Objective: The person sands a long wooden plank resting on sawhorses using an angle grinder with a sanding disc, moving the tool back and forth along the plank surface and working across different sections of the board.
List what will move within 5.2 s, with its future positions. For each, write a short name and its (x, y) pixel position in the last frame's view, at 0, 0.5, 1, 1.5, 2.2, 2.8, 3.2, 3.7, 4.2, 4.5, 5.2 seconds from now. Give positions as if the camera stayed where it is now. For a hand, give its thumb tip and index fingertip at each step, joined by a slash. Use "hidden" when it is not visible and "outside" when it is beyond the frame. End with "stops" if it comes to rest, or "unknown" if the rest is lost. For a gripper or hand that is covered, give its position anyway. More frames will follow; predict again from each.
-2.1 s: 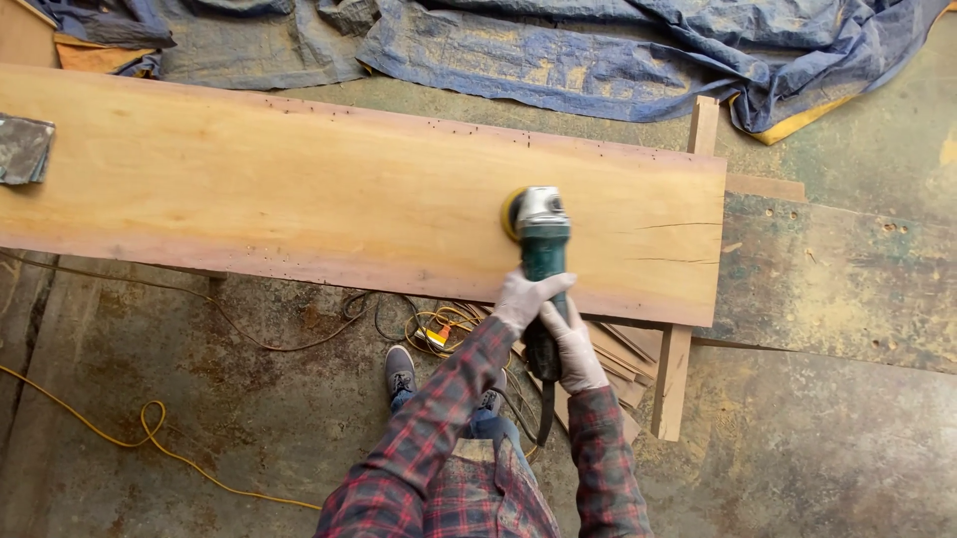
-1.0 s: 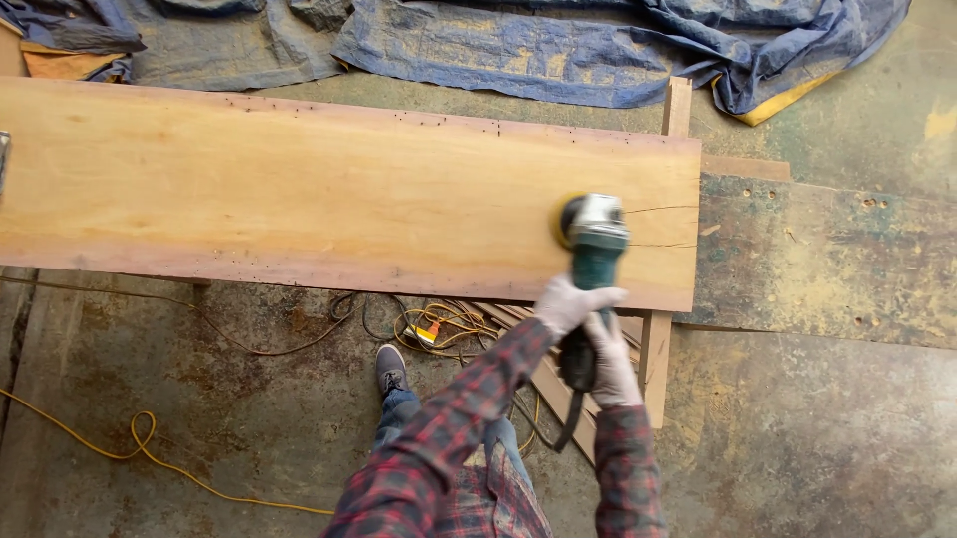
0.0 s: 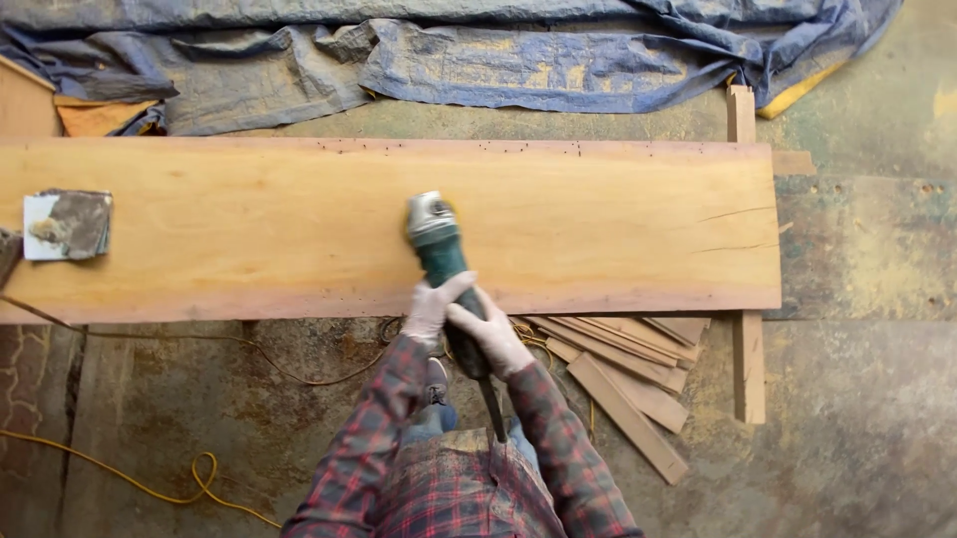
green angle grinder with sanding disc: (444, 269) (523, 247) (505, 251) (593, 255) (597, 263) (603, 257) (524, 252) (569, 228) (440, 216) (553, 205) (441, 196)
left hand: (467, 276)/(465, 277) (547, 259)/(541, 261) (531, 267)/(523, 264) (617, 272)/(606, 267) (621, 282)/(608, 274) (626, 275)/(612, 271) (550, 261)/(539, 262) (592, 244)/(581, 243) (461, 223)/(459, 229) (578, 219)/(566, 219) (461, 207)/(459, 215)
right hand: (454, 308)/(453, 288) (525, 282)/(523, 271) (512, 288)/(513, 273) (588, 287)/(581, 285) (593, 297)/(587, 289) (595, 291)/(588, 289) (533, 285)/(531, 272) (567, 260)/(562, 258) (444, 247)/(449, 240) (549, 238)/(544, 243) (449, 225)/(448, 218)

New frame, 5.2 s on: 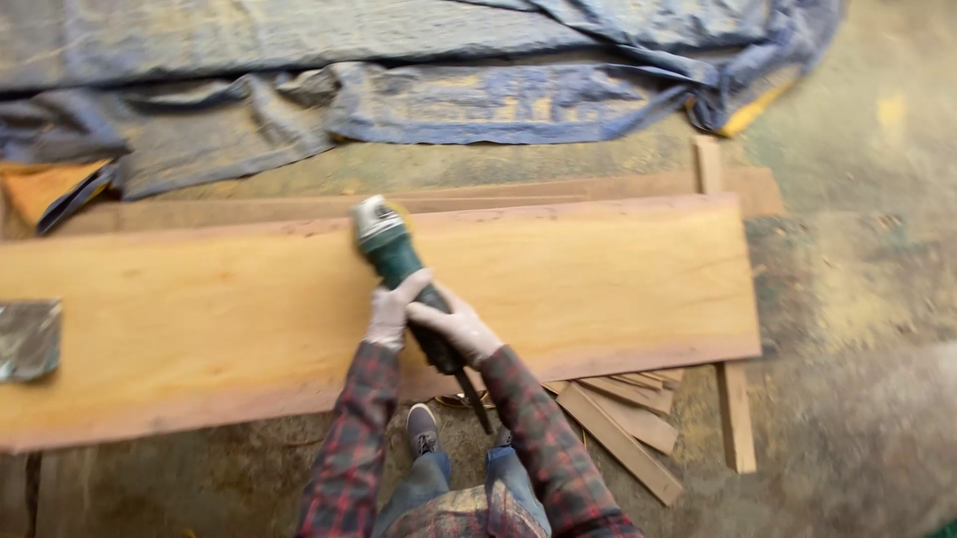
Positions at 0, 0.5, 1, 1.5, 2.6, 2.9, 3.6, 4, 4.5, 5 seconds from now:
green angle grinder with sanding disc: (401, 269) (620, 236) (759, 248) (635, 231) (306, 286) (364, 284) (376, 281) (324, 284) (513, 260) (577, 259)
left hand: (423, 275)/(422, 279) (641, 249)/(627, 252) (797, 266)/(752, 266) (666, 246)/(643, 245) (333, 284)/(340, 285) (394, 289)/(394, 289) (404, 286)/(405, 285) (351, 286)/(356, 288) (538, 269)/(529, 269) (597, 274)/(585, 276)
right hand: (412, 308)/(411, 291) (635, 268)/(619, 270) (771, 277)/(741, 278) (644, 261)/(623, 274) (302, 328)/(314, 322) (360, 321)/(365, 321) (371, 317)/(376, 321) (321, 323)/(332, 318) (512, 290)/(503, 296) (587, 295)/(575, 295)

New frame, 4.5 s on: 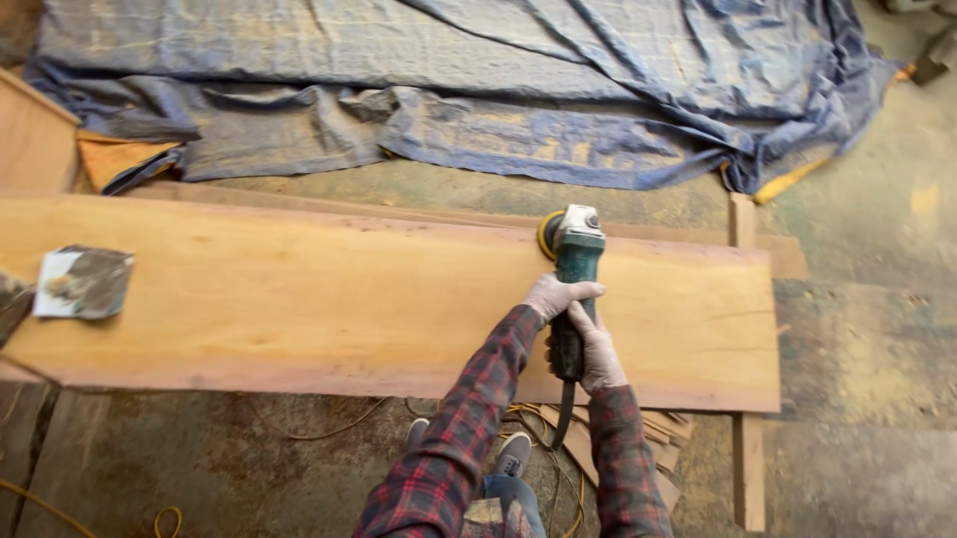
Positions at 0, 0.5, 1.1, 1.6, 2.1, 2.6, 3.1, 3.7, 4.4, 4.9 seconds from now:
green angle grinder with sanding disc: (576, 276) (638, 286) (722, 331) (684, 329) (744, 335) (785, 369) (689, 377) (559, 363) (603, 367) (621, 384)
left hand: (598, 288)/(586, 289) (655, 304)/(640, 306) (746, 350)/(720, 346) (708, 349)/(687, 342) (771, 358)/(741, 352) (819, 400)/(787, 390) (716, 392)/(700, 385) (580, 372)/(573, 367) (626, 382)/(614, 370) (646, 399)/(633, 392)
right hand: (574, 303)/(561, 309) (646, 321)/(630, 321) (724, 364)/(703, 357) (694, 365)/(674, 359) (748, 372)/(723, 361) (794, 404)/(765, 392) (700, 428)/(681, 401) (568, 411)/(559, 391) (607, 410)/(599, 393) (618, 434)/(604, 410)

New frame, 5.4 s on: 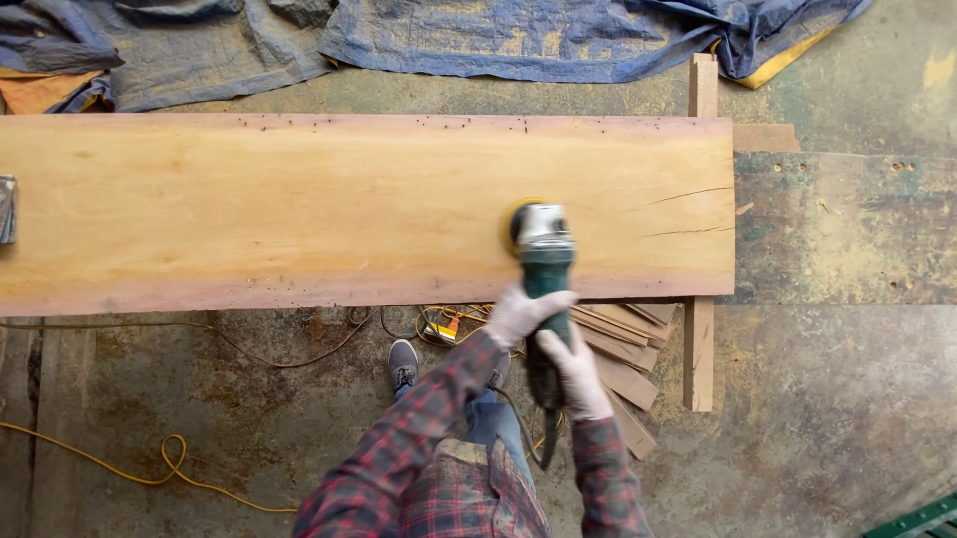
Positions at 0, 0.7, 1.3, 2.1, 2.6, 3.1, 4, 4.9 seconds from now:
green angle grinder with sanding disc: (546, 287) (632, 279) (571, 297) (500, 311) (696, 312) (512, 321) (726, 312) (616, 340)
left hand: (567, 300)/(563, 294) (659, 292)/(641, 285) (595, 310)/(587, 303) (526, 324)/(521, 320) (722, 330)/(686, 308) (533, 329)/(524, 320) (758, 335)/(707, 305) (643, 361)/(621, 339)
right hand: (549, 332)/(546, 314) (631, 319)/(617, 314) (573, 347)/(569, 326) (509, 366)/(512, 333) (687, 349)/(660, 342) (519, 368)/(516, 349) (722, 351)/(690, 347) (614, 385)/(602, 366)

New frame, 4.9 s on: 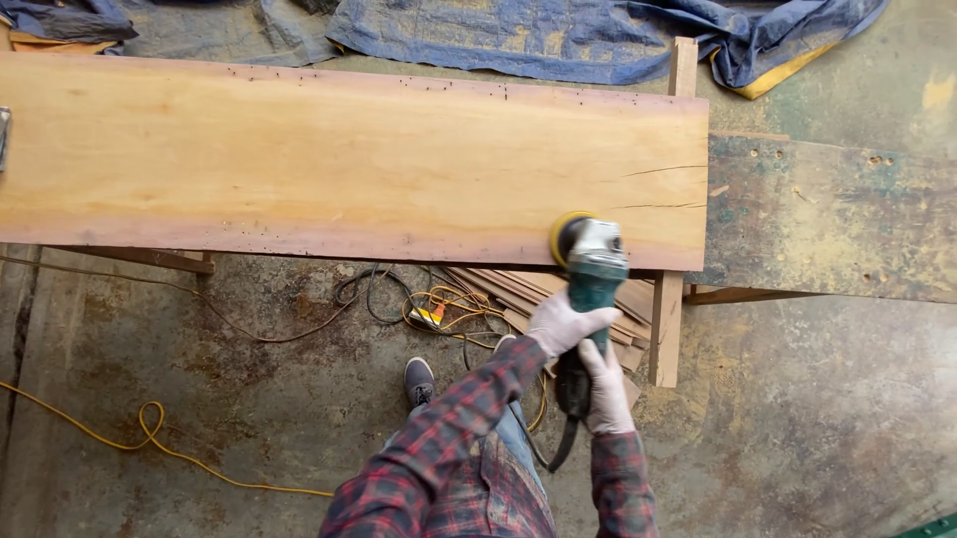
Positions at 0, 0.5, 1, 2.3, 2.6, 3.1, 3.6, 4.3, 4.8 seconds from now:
green angle grinder with sanding disc: (591, 299) (541, 298) (722, 280) (626, 244) (705, 244) (647, 226) (719, 209) (711, 185) (738, 166)
left hand: (614, 316)/(597, 301) (567, 309)/(558, 304) (753, 297)/(711, 274) (657, 252)/(637, 248) (737, 256)/(707, 250) (674, 233)/(649, 233) (750, 216)/(718, 214) (744, 191)/(715, 193) (768, 171)/(734, 177)
right hand: (585, 341)/(577, 328) (547, 343)/(546, 322) (711, 317)/(688, 311) (639, 286)/(629, 273) (691, 282)/(674, 277) (662, 264)/(645, 261) (721, 241)/(702, 242) (715, 217)/(698, 217) (737, 195)/(714, 204)

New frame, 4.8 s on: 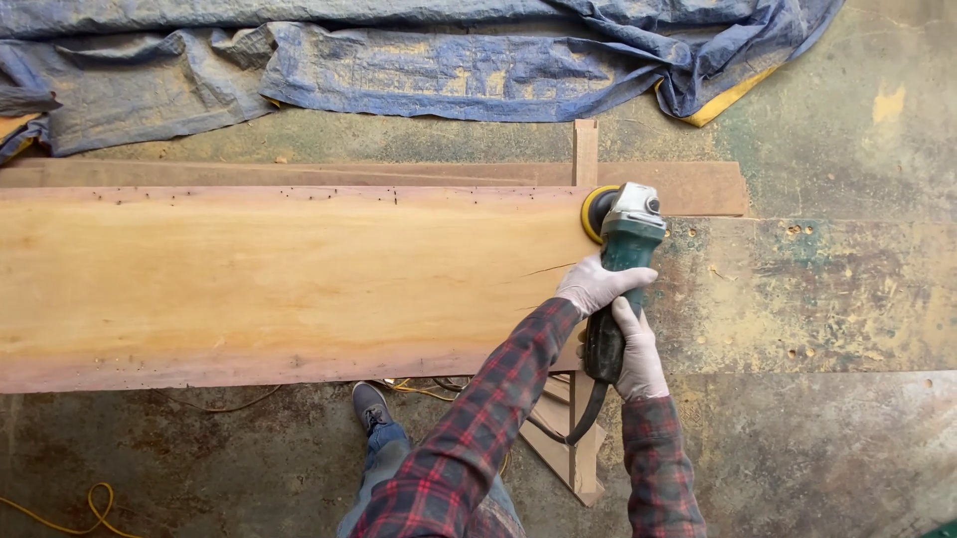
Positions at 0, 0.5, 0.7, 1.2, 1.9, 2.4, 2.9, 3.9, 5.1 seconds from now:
green angle grinder with sanding disc: (624, 263) (533, 232) (460, 228) (293, 230) (111, 253) (163, 242) (343, 230) (611, 265) (354, 274)
left hand: (648, 276)/(628, 266) (554, 238)/(541, 241) (480, 229)/(476, 231) (311, 225)/(327, 231) (120, 240)/(147, 243) (178, 230)/(199, 230) (360, 223)/(367, 226) (636, 274)/(608, 271) (377, 275)/(385, 276)
right hand: (619, 300)/(605, 300) (533, 267)/(525, 271) (459, 262)/(459, 268) (285, 262)/(302, 268) (94, 285)/(136, 280) (147, 275)/(182, 275) (333, 264)/(349, 267) (610, 299)/(599, 300) (337, 310)/(350, 314)

